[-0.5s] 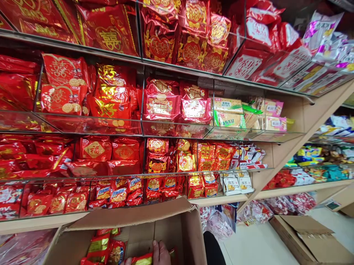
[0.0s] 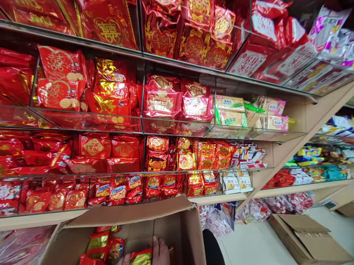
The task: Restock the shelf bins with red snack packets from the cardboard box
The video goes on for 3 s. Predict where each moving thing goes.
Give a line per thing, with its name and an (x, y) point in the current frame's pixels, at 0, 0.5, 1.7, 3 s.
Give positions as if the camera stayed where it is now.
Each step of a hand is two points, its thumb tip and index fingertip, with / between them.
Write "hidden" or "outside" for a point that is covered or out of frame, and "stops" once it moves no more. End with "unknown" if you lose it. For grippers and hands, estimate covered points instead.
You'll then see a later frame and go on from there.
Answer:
stack of red and gold snack packets: (141, 258) outside (151, 246) (168, 181)
right hand: (158, 235)/(151, 248) (165, 234)/(156, 247) outside/(154, 252) (192, 229)/(190, 223)

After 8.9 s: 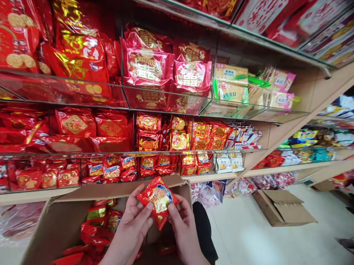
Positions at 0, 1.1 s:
stack of red and gold snack packets: (158, 199) (166, 158)
left hand: (154, 200)/(146, 183) (165, 155)/(163, 153)
right hand: (174, 207)/(177, 195) (187, 194)/(185, 192)

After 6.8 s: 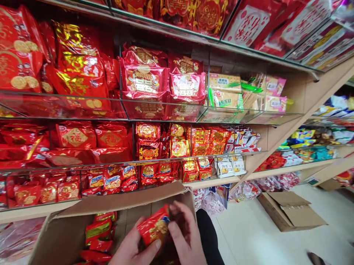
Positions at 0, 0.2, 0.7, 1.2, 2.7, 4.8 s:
stack of red and gold snack packets: (154, 227) (164, 224) (172, 200) (160, 172) (150, 171) hidden
right hand: (169, 223)/(170, 210) (171, 215)/(171, 209) (183, 202)/(185, 200) (187, 208)/(184, 207) (182, 214)/(178, 208) (189, 195)/(190, 189)

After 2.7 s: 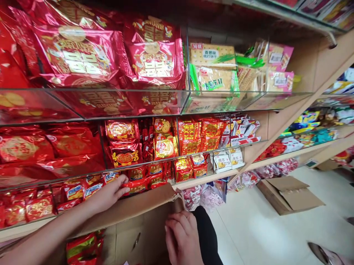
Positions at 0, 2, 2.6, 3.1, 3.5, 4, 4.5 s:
red snack packet: hidden (181, 196) (181, 195) (182, 195) (181, 196) (152, 187) (147, 177)
left hand: (129, 188)/(127, 187) (142, 176)/(141, 170) (140, 188)/(138, 185) (143, 183)/(142, 179) unknown
right hand: (171, 227)/(165, 222) (178, 205)/(179, 197) (178, 205)/(181, 197) (178, 205)/(180, 197) (178, 205)/(180, 197) (157, 189)/(155, 182) (138, 188)/(140, 181)

